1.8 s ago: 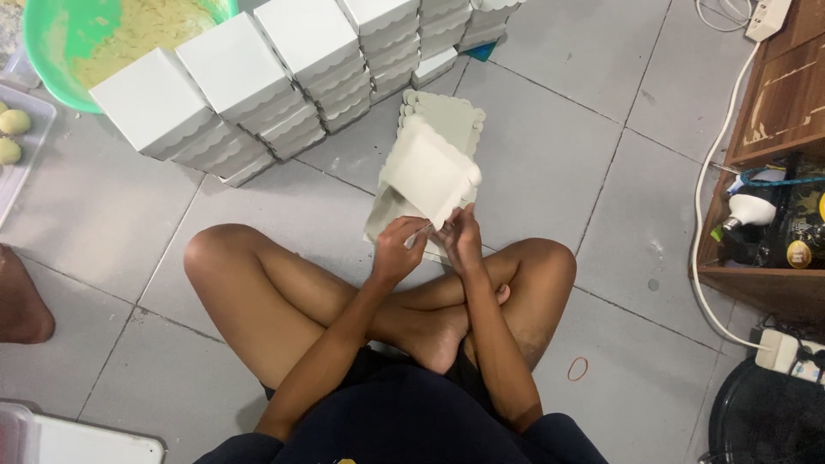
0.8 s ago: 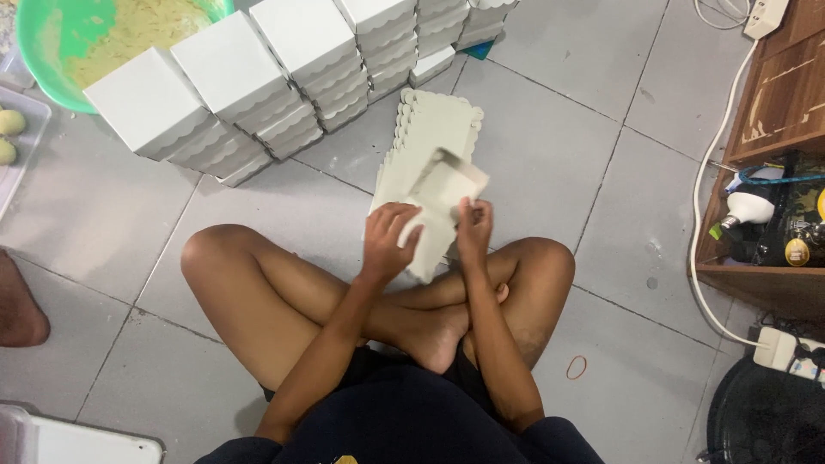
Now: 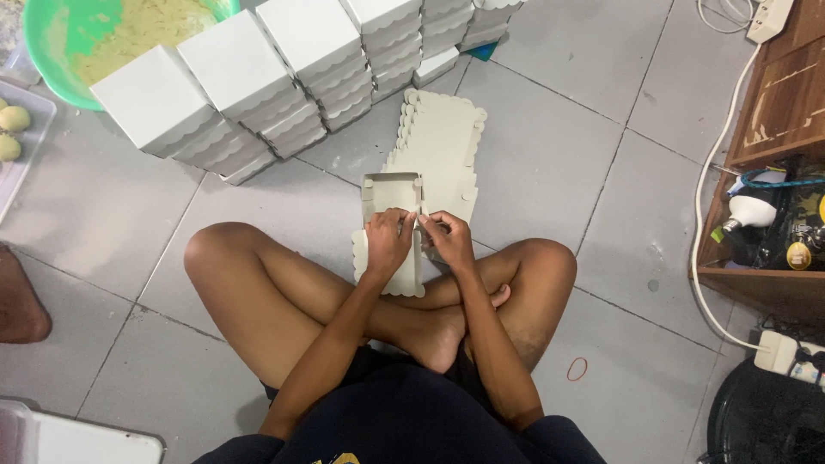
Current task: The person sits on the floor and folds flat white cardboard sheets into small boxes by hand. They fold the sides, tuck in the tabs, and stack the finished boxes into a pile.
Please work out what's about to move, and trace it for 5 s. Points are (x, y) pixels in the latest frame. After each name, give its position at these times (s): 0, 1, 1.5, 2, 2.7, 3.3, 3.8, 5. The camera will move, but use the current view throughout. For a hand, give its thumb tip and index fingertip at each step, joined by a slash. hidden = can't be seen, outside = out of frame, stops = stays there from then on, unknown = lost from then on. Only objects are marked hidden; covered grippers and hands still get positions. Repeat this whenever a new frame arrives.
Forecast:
white scalloped cardboard box: (389, 227) (395, 227) (394, 221) (438, 214) (403, 243) (410, 254) (417, 250) (414, 257)
left hand: (413, 215)/(410, 223) (412, 225)/(418, 213) (429, 229)/(424, 214) (413, 225)/(415, 241) (379, 208)/(366, 184) (382, 196)/(389, 190) (386, 202)/(386, 193) (389, 207)/(398, 204)
right hand: (419, 218)/(420, 225) (422, 222)/(424, 224) (440, 209)/(432, 221) (485, 202)/(450, 199) (437, 231)/(443, 205) (448, 209)/(445, 202) (458, 212)/(457, 200) (454, 216)/(447, 205)

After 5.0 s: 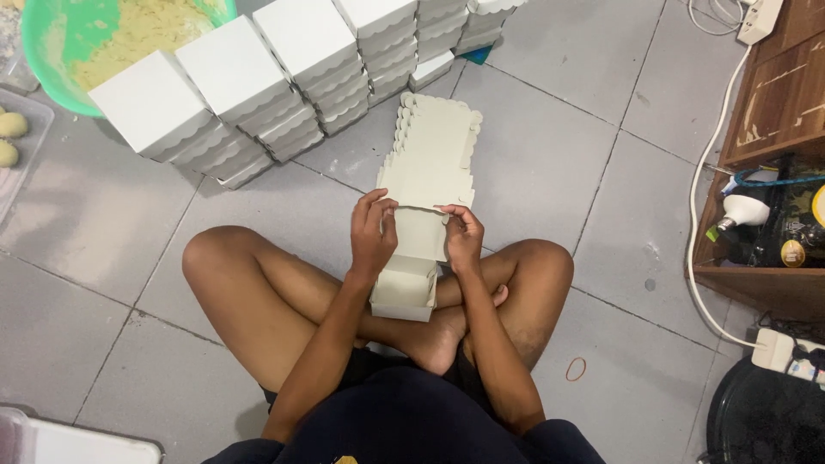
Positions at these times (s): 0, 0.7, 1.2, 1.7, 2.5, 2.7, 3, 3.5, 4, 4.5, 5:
white scalloped cardboard box: (411, 259) (440, 208) (385, 235) (380, 235) (382, 236) (382, 233) (380, 235) (375, 233) (377, 235) (380, 231) (385, 224)
left hand: (386, 209)/(395, 206) (403, 232)/(415, 233) (421, 225)/(418, 224) (413, 222)/(418, 223) (417, 226)/(421, 224) (413, 225)/(418, 225) (412, 226)/(417, 225) (412, 228)/(415, 227) (415, 229)/(416, 229) (422, 228)/(424, 228) (426, 231)/(424, 231)
right hand: (451, 218)/(444, 207) (487, 216)/(486, 209) (427, 220)/(426, 211) (426, 222)/(424, 226) (427, 222)/(427, 227) stops

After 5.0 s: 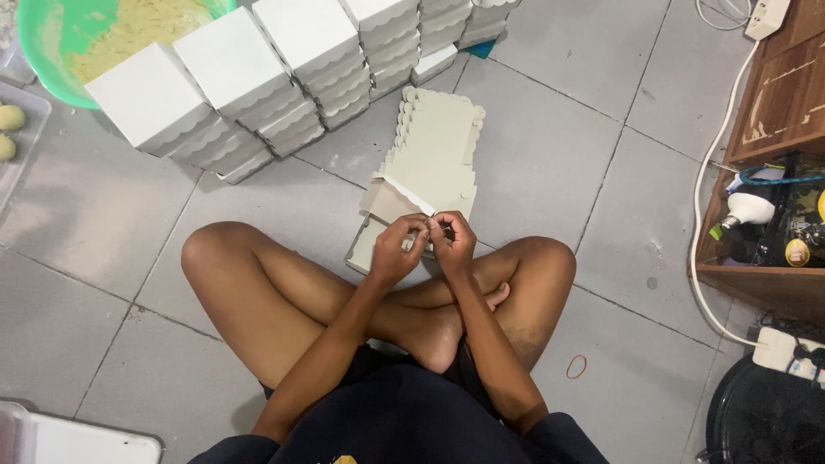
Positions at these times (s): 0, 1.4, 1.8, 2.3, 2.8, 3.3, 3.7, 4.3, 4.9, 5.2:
white scalloped cardboard box: (387, 222) (388, 223) (390, 220) (389, 221) (385, 226) (384, 226) (400, 228) (435, 184) (394, 180) (384, 184)
left hand: (427, 229)/(426, 229) (417, 225)/(423, 228) (418, 223)/(423, 223) (422, 225)/(425, 229) (420, 229)/(422, 234) (433, 238)/(435, 237) (450, 258)/(448, 261) (449, 266)/(455, 266) (428, 240)/(421, 229) (415, 227)/(411, 229)
right hand: (433, 219)/(434, 222) (427, 226)/(432, 228) (425, 225)/(431, 225) (422, 231)/(431, 230) (423, 235)/(434, 234) (469, 218)/(438, 211) (465, 220)/(461, 192) (482, 204)/(485, 198) (429, 215)/(426, 227) (424, 215)/(419, 223)

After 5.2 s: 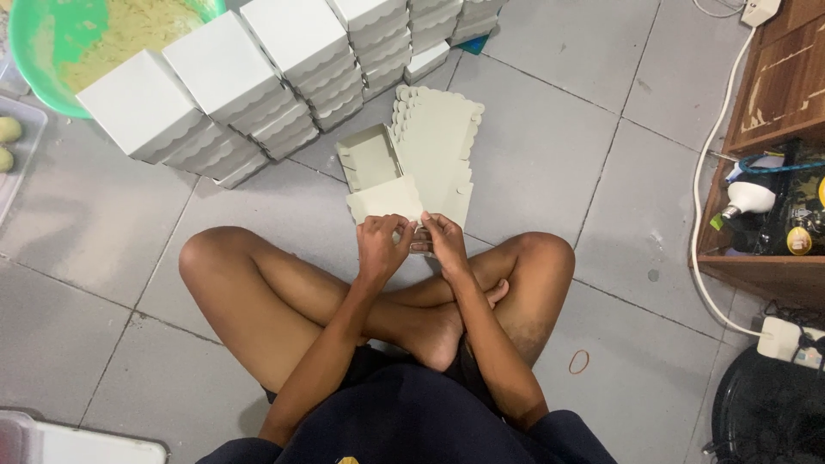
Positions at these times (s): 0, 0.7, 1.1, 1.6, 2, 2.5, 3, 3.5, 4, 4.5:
white scalloped cardboard box: (380, 184) (369, 188) (374, 183) (362, 195) (346, 218) (410, 222) (412, 215) (403, 199) (400, 196) (401, 192)
left hand: (412, 227)/(408, 229) (415, 221)/(410, 229) (419, 225)/(416, 219) (414, 226)/(407, 217) (393, 214)/(396, 218) (381, 196)/(368, 170) (363, 185)/(390, 190) (392, 204)/(366, 185) (394, 205)/(389, 212) (392, 202)/(378, 205)
right hand: (421, 214)/(417, 222) (414, 223)/(412, 226) (421, 222)/(424, 227) (417, 226)/(423, 227) (425, 251)/(413, 212) (424, 219)/(418, 216) (445, 213)/(440, 181) (433, 202)/(439, 192) (432, 202)/(428, 203) (431, 197)/(427, 212)

